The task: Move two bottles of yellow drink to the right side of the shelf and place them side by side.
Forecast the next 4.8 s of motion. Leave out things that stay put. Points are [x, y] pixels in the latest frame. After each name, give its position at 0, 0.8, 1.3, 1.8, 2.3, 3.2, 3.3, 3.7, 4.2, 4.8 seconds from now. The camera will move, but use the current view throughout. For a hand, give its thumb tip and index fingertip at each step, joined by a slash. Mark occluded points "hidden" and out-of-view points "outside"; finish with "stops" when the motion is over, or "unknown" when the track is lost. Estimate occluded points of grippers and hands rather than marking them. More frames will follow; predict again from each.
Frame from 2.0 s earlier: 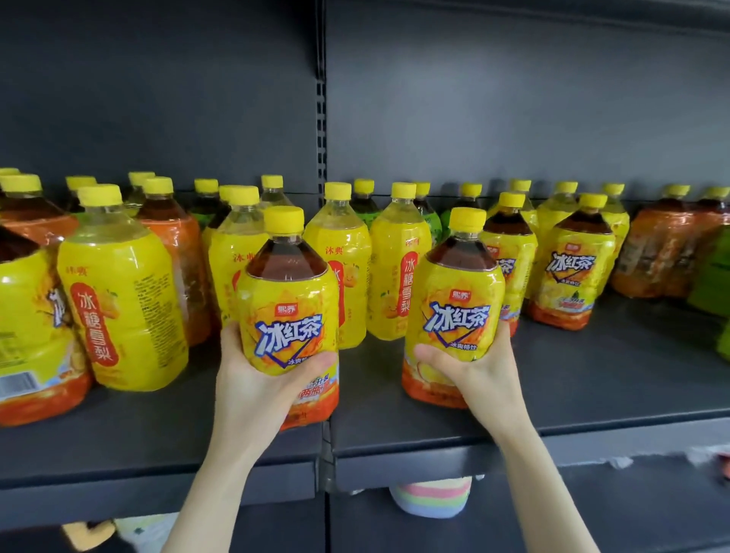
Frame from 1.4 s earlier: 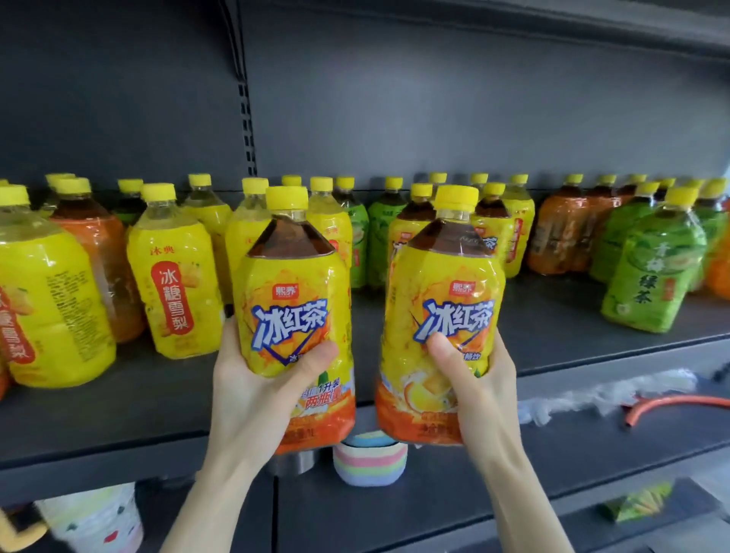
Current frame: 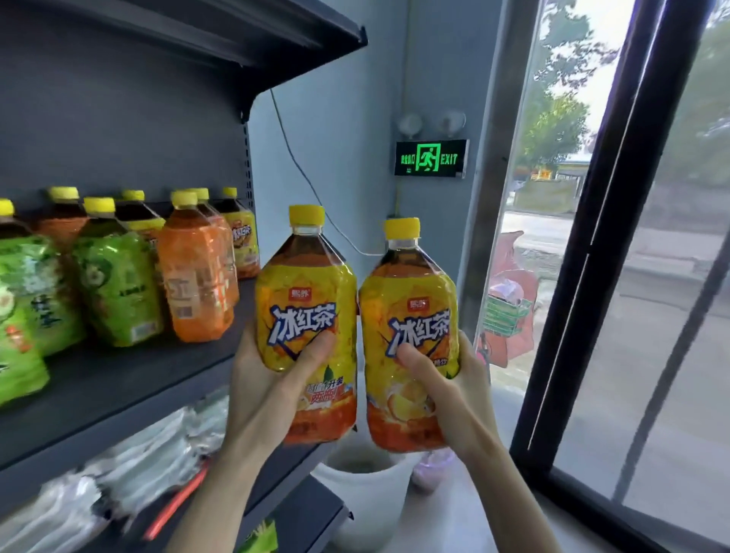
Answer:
yellow-label iced tea bottle: [308, 331] [285, 253] [266, 249] [251, 243] [251, 242] [251, 218] stops
yellow-label iced tea bottle: [408, 340] [345, 248] [325, 242] [321, 240] [320, 241] [276, 243] stops
left hand: [330, 343]/[296, 302] [305, 246]/[277, 241] [280, 243]/[257, 239] [264, 238]/[241, 234] [262, 238]/[240, 234] [275, 237]/[252, 229] [276, 233]/[252, 229] [260, 229]/[265, 228] [258, 234]/[250, 236] [269, 270]/[271, 270]
right hand: [401, 356]/[411, 331] [346, 250]/[339, 250] [325, 243]/[319, 243] [320, 244]/[315, 241] [319, 246]/[316, 240] [283, 269]/[275, 249] [283, 271]/[274, 252] [286, 271]/[274, 240] [286, 271]/[272, 243] [302, 265]/[296, 255]

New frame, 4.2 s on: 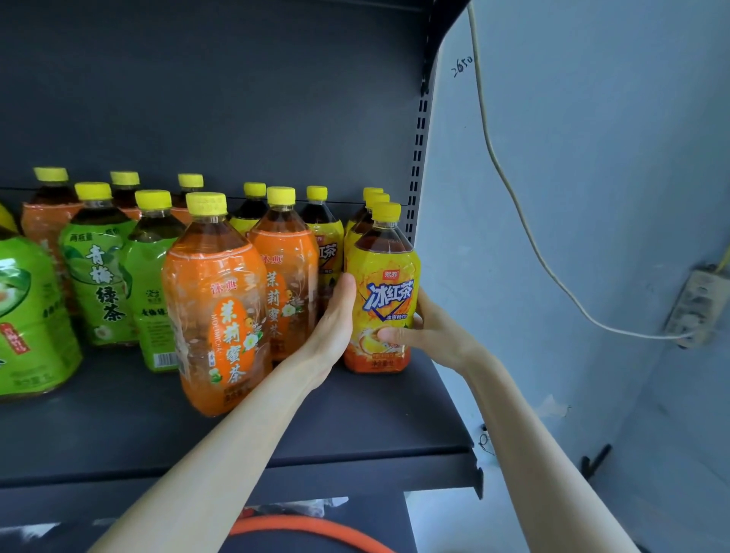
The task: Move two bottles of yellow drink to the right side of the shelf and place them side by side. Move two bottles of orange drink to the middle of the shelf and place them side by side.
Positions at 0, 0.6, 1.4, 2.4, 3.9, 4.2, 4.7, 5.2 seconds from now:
orange jasmine tea bottle: [217, 308] [217, 308] [150, 313] outside outside outside outside outside
orange jasmine tea bottle: [285, 271] [285, 271] [281, 276] [150, 394] outside outside outside outside
left hand: [348, 271]/[359, 266] [317, 342]/[326, 342] [153, 344]/[112, 288] outside outside outside outside outside
right hand: [384, 337]/[385, 284] [394, 346]/[398, 323] [260, 275]/[311, 258] [114, 393]/[174, 356] outside outside outside outside

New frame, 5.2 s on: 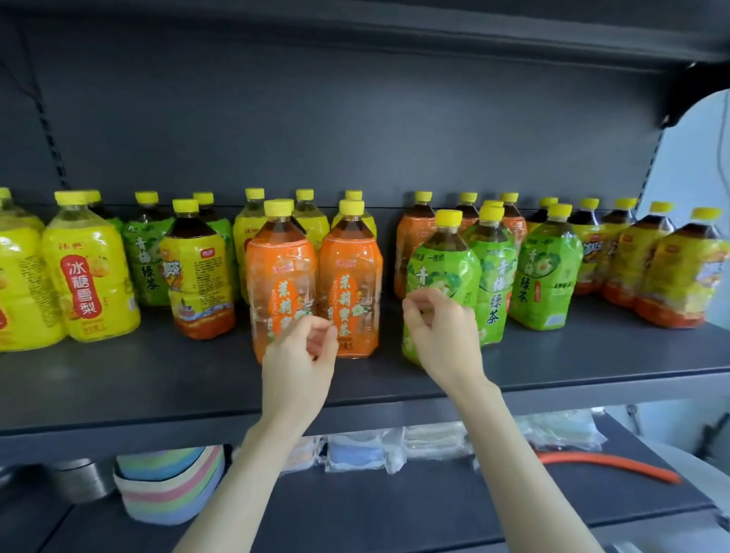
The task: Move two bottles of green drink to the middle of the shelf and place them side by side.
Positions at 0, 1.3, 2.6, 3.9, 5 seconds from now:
green plum tea bottle: [441, 285] [444, 292] outside [21, 298] [27, 298]
green plum tea bottle: [490, 276] [501, 280] [166, 396] [112, 284] [107, 268]
left hand: [335, 328]/[334, 327] [478, 298]/[426, 279] outside outside [86, 348]/[94, 337]
right hand: [408, 297]/[406, 297] [503, 285]/[488, 281] [133, 414]/[187, 370] [100, 303]/[144, 293] [192, 320]/[209, 305]

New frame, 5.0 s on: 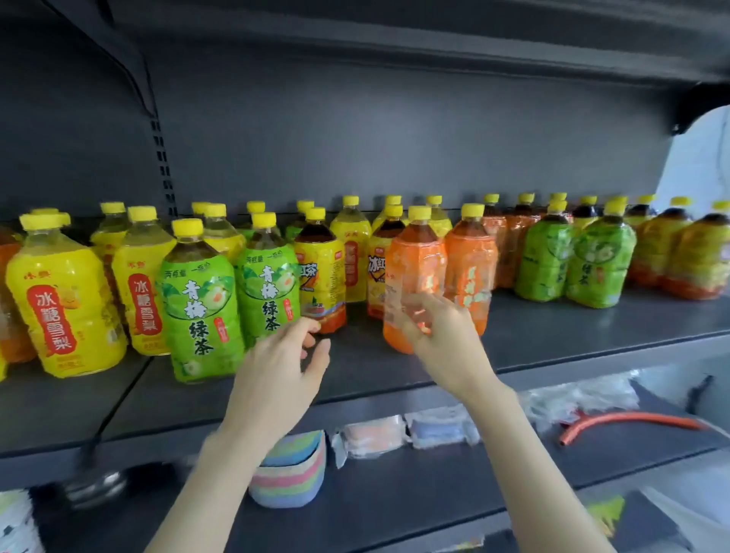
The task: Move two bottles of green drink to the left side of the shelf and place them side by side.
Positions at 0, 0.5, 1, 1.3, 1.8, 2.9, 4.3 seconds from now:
green plum tea bottle: [545, 253] [545, 253] [545, 253] [545, 253] [557, 255] [442, 358] [267, 310]
green plum tea bottle: [600, 257] [600, 257] [600, 257] [600, 257] [599, 258] [469, 331] [336, 299]
left hand: [329, 336]/[320, 328] [691, 354]/[655, 349] [630, 273]/[621, 272] [589, 250]/[553, 229] [598, 253]/[542, 247] [472, 326]/[403, 312] [277, 344]/[229, 313]
right hand: [398, 309]/[398, 297] outside [679, 277]/[670, 276] [624, 252]/[636, 240] [608, 255]/[622, 231] [514, 315]/[495, 269] [347, 323]/[364, 283]

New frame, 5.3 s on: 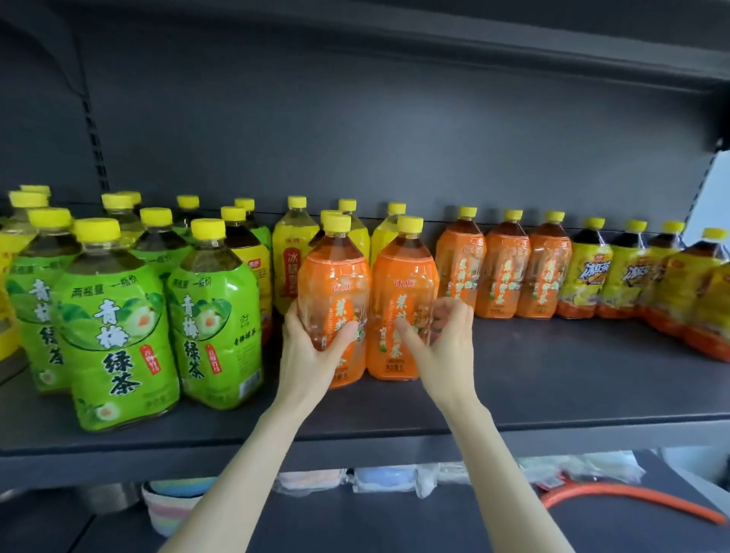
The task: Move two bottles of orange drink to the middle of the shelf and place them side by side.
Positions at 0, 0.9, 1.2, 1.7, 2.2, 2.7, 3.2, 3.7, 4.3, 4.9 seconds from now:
orange jasmine tea bottle: [334, 302] [456, 301] [530, 306] [563, 299] [562, 303] [561, 303] [563, 304] [547, 286] [527, 279] [521, 278]
orange jasmine tea bottle: [403, 301] [514, 301] [582, 300] [576, 284] [566, 278] [568, 278] stops
left hand: [359, 325]/[305, 295] [475, 317]/[432, 284] [557, 316]/[499, 290] [588, 313]/[532, 287] [587, 316]/[533, 289] [588, 318]/[532, 291] [599, 320]/[527, 290] [570, 307]/[517, 269] [541, 308]/[496, 268] [523, 314]/[500, 286]
right hand: [395, 318]/[427, 299] [519, 306]/[528, 290] [590, 306]/[595, 293] [582, 290]/[591, 281] [575, 285]/[579, 276] [573, 285]/[579, 277] [612, 297]/[596, 264] [566, 289]/[578, 252] [549, 283]/[560, 251] [557, 286]/[557, 258]

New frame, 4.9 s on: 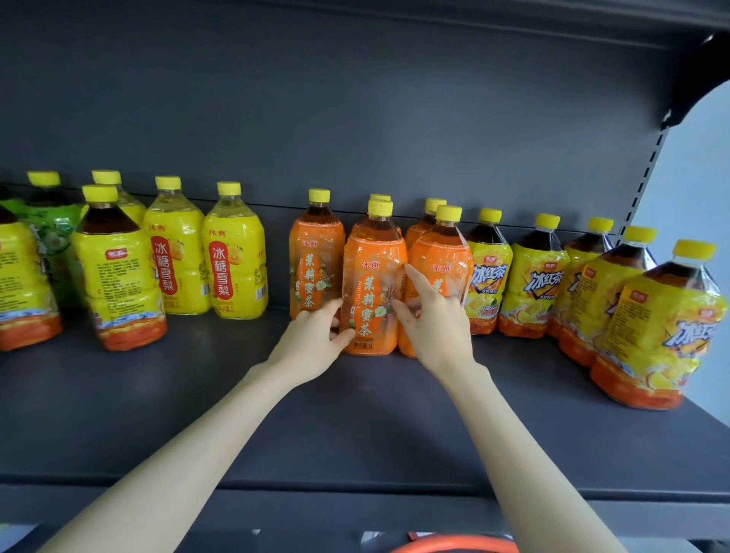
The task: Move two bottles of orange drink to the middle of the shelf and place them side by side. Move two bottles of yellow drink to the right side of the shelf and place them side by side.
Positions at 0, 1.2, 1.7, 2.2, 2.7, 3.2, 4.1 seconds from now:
green plum tea bottle: outside outside outside outside [73, 281] [52, 279] [52, 279]
yellow-label iced tea bottle: [117, 271] [125, 273] [135, 297] [117, 307] [147, 299] [158, 295] [125, 326]
yellow-label iced tea bottle: [23, 283] [23, 283] [23, 283] [23, 283] [23, 283] [36, 271] [21, 333]
left hand: [356, 327]/[344, 290] [108, 304]/[82, 261] [63, 336]/[67, 313] outside [61, 294]/[11, 252] [18, 251]/outside outside
right hand: [395, 294]/[406, 258] [64, 268]/[145, 240] [67, 287]/[134, 264] [49, 297]/[110, 272] [67, 286]/[160, 266] [83, 283]/[174, 262] [54, 302]/[127, 280]

